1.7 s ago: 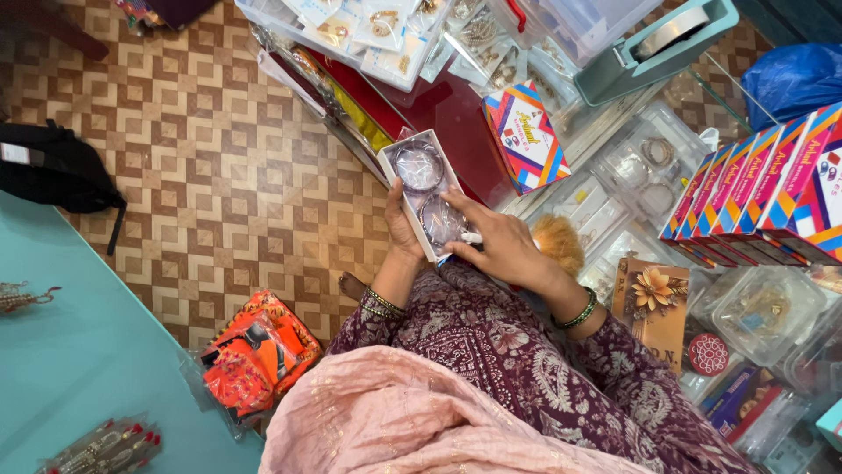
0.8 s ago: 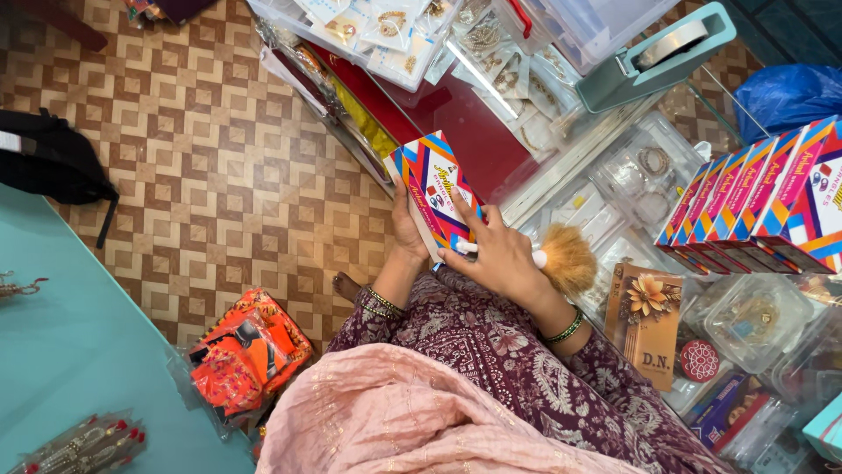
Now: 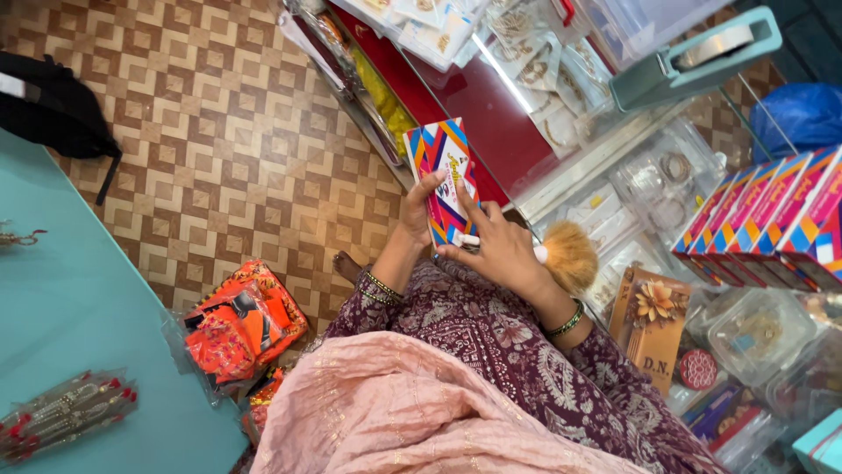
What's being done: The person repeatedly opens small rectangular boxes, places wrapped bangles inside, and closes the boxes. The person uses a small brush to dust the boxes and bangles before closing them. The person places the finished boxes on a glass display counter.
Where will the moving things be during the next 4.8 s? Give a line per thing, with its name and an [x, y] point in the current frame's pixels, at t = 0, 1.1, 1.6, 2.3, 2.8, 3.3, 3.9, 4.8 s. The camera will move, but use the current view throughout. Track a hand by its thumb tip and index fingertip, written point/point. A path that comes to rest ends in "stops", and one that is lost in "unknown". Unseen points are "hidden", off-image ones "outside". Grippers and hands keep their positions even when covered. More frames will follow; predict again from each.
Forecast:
colourful bangle box lid: [443, 182] outside outside hidden hidden hidden hidden hidden
orange duster brush with white handle: [553, 254] [398, 226] [402, 230] [571, 262] [826, 472] [688, 365] [561, 267] [524, 237]
colourful bangle box lid: [818, 217] [818, 217] [818, 217] [818, 217] [818, 217] outside [467, 207] [452, 189]
left hand: [440, 170]/[462, 155] outside outside [243, 171]/[203, 162] [483, 158]/[480, 146] [565, 218]/[572, 204] [411, 175]/[457, 160] [408, 162]/[469, 159]
right hand: [443, 254]/[464, 184] [344, 279]/[320, 253] [344, 277]/[324, 253] [479, 238]/[495, 193] [805, 309]/outside [768, 272]/outside [600, 257]/[596, 265] [616, 214]/[569, 216]

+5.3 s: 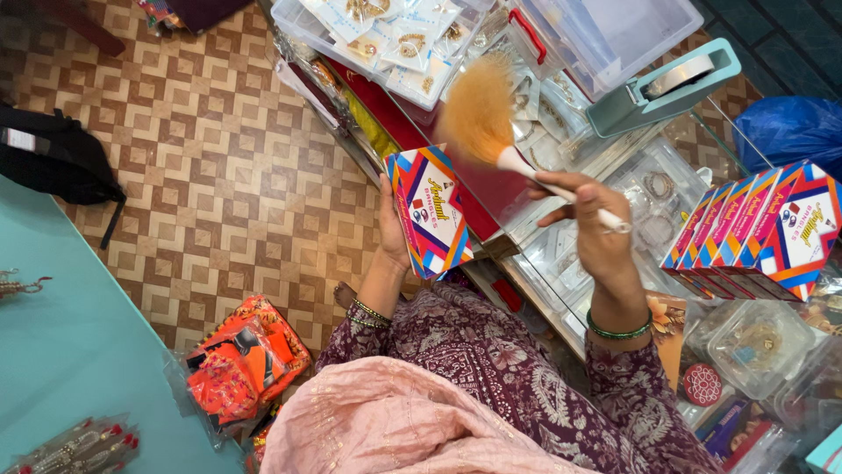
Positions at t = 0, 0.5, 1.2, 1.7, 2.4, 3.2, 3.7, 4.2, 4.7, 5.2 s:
orange duster brush with white handle: [505, 150] [524, 260] [497, 240] [544, 252] [568, 273] [651, 274] [589, 256] [659, 270] [577, 263] [626, 241]
colourful bangle box lid: [429, 212] [464, 205] [444, 153] [436, 232] [476, 212] [580, 176] [608, 168] stops
white bangle box tray: hidden [439, 216] [451, 205] [411, 228] [449, 230] [459, 229] [484, 241] [464, 223] [468, 230] [461, 220]
wrapped dark bangle set: hidden hidden hidden hidden hidden [462, 201] [502, 217] [583, 186] [588, 179] [588, 179]
wrapped dark bangle set: hidden hidden hidden hidden hidden [470, 256] [494, 269] [476, 251] [485, 256] [586, 227]
left hand: [379, 176]/[440, 163] [426, 193]/[432, 189] [422, 182]/[421, 167] [409, 201]/[427, 182] [434, 212]/[473, 189] [429, 203]/[470, 198] [469, 213]/[504, 211] [434, 196]/[478, 196] [444, 201]/[485, 204] [432, 192]/[471, 189]
right hand: [589, 198]/[546, 186] [620, 228]/[565, 237] [564, 232]/[552, 250] [468, 260]/[459, 229] [469, 256]/[501, 202] [550, 211]/[602, 178] [481, 247]/[516, 192] [559, 212]/[607, 174] [475, 277]/[478, 230] [582, 221]/[603, 215]

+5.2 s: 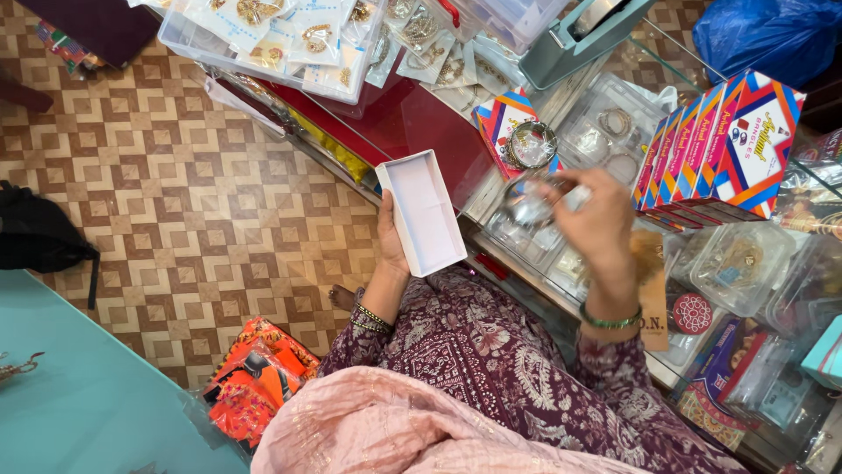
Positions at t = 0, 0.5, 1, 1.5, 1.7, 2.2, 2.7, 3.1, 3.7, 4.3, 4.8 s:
orange duster brush with white handle: [585, 200] [610, 164] [572, 144] [441, 226] [431, 248] [531, 220] [617, 147] [590, 174] [542, 223] [627, 218] [552, 225]
white bangle box tray: [421, 212] [427, 213] [417, 209] [384, 160] [379, 157] [351, 151] [392, 185] [415, 199] [432, 209] [420, 211] [420, 209]
wrapped dark bangle set: [531, 144] [531, 144] [531, 144] [531, 144] [531, 144] [531, 144] [531, 144] [531, 144] [531, 144] [534, 155] [530, 191]
wrapped dark bangle set: [529, 203] [514, 101] [508, 107] [508, 107] [508, 107] [508, 107] [517, 102] [461, 144] [431, 197] [411, 181] [410, 178]
left hand: [385, 190]/[425, 178] [389, 190]/[428, 177] [381, 185]/[422, 174] [345, 171]/[391, 143] [343, 168]/[381, 140] [345, 142]/[338, 111] [367, 162]/[399, 156] [376, 173]/[422, 159] [388, 185]/[436, 169] [372, 187]/[419, 170] [372, 187]/[418, 170]
right hand: [538, 189]/[559, 177] [529, 85]/[541, 87] [603, 82]/[604, 105] [492, 238]/[474, 235] [488, 256]/[483, 252] [577, 234]/[541, 236] [495, 117]/[536, 79] [458, 178]/[489, 136] [442, 228]/[442, 197] [525, 186]/[540, 117] [533, 240]/[533, 147]

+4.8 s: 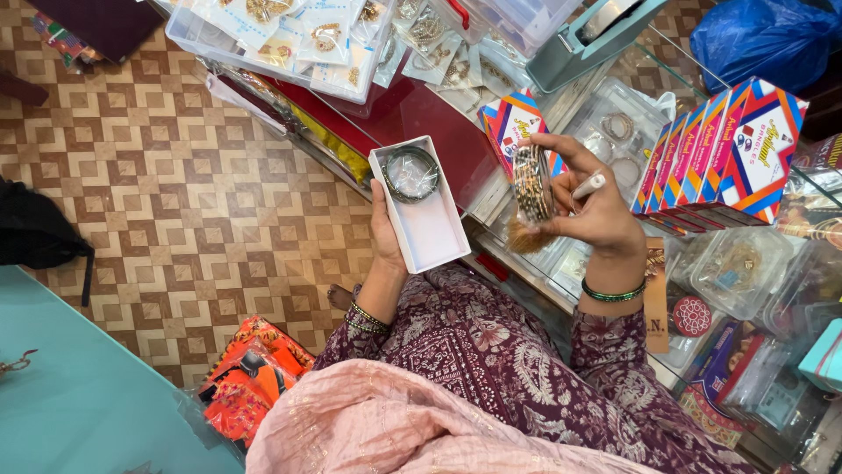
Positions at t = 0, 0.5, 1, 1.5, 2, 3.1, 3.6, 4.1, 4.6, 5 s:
orange duster brush with white handle: [553, 219] [550, 209] [529, 243] [541, 246] [546, 252] [515, 232] [600, 231] [526, 246] [511, 255] [497, 247]
colourful bangle box lid: [518, 132] [518, 132] [518, 132] [518, 132] [518, 132] [518, 132] [494, 137] [386, 203] [360, 213] [331, 220]
white bangle box tray: [420, 204] [417, 202] [413, 202] [417, 202] [415, 202] [405, 198] [392, 199] [392, 226] [386, 239] hidden
wrapped dark bangle set: [531, 184] [536, 197] [424, 232] [429, 232] [427, 226] [417, 220] [403, 224] hidden hidden hidden
wrapped dark bangle set: [410, 172] [408, 171] [409, 169] [414, 172] [414, 172] [401, 167] [383, 171] hidden hidden hidden
left hand: [373, 181]/[418, 164] [369, 180]/[417, 162] [368, 179]/[415, 159] [379, 180]/[418, 164] [381, 181]/[421, 168] [365, 179]/[407, 165] [346, 183]/[393, 160] [364, 187]/[409, 167] [342, 191]/[392, 166] [326, 193]/[372, 167]
right hand: [533, 234]/[534, 142] [541, 240]/[537, 151] [429, 267]/[440, 225] [437, 262]/[444, 224] [450, 250]/[434, 217] [421, 252]/[414, 203] [494, 185]/[529, 131] [413, 257]/[424, 186] [404, 259]/[410, 191] [387, 283]/[387, 199]

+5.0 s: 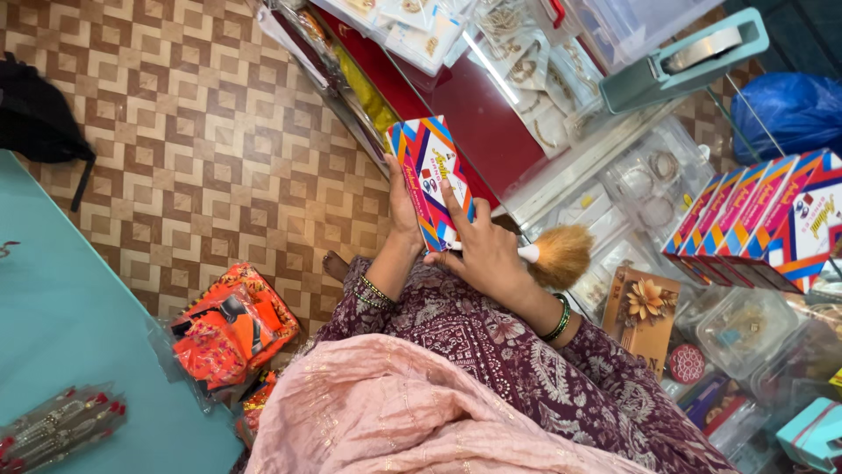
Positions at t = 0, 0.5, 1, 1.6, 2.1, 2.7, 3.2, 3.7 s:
orange duster brush with white handle: [542, 254] [470, 238] [355, 231] [375, 224] [354, 207] [320, 194] [357, 193] [307, 213]
colourful bangle box lid: [432, 182] [343, 226] [253, 265] [253, 227] [233, 229] [203, 244] [240, 219] [148, 233]
left hand: [386, 159]/[433, 146] [331, 236]/[352, 178] [278, 283]/[240, 239] [271, 245]/[242, 205] [263, 243]/[254, 195] [225, 265]/[218, 195] [256, 224]/[255, 194] [209, 234]/[168, 246]
right hand: [423, 262]/[446, 181] [394, 291]/[365, 219] [328, 247]/[326, 240] [328, 206]/[329, 201] [300, 191]/[300, 185] [286, 213]/[288, 197] [318, 196]/[312, 184] [237, 189]/[245, 194]

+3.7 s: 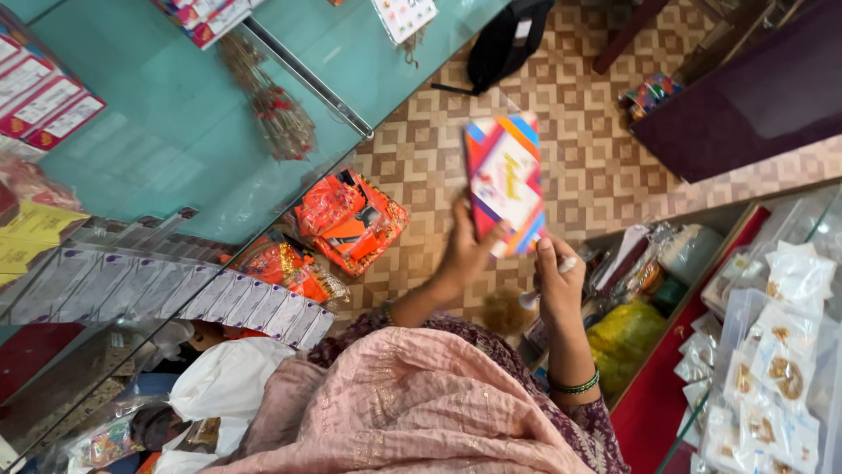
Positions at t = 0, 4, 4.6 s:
orange duster brush with white handle: [529, 298] [639, 461] outside
left hand: [501, 222]/[474, 183] [736, 193]/[761, 151] [654, 457]/[683, 455]
right hand: [543, 238]/[530, 239] [646, 473]/[662, 457] outside

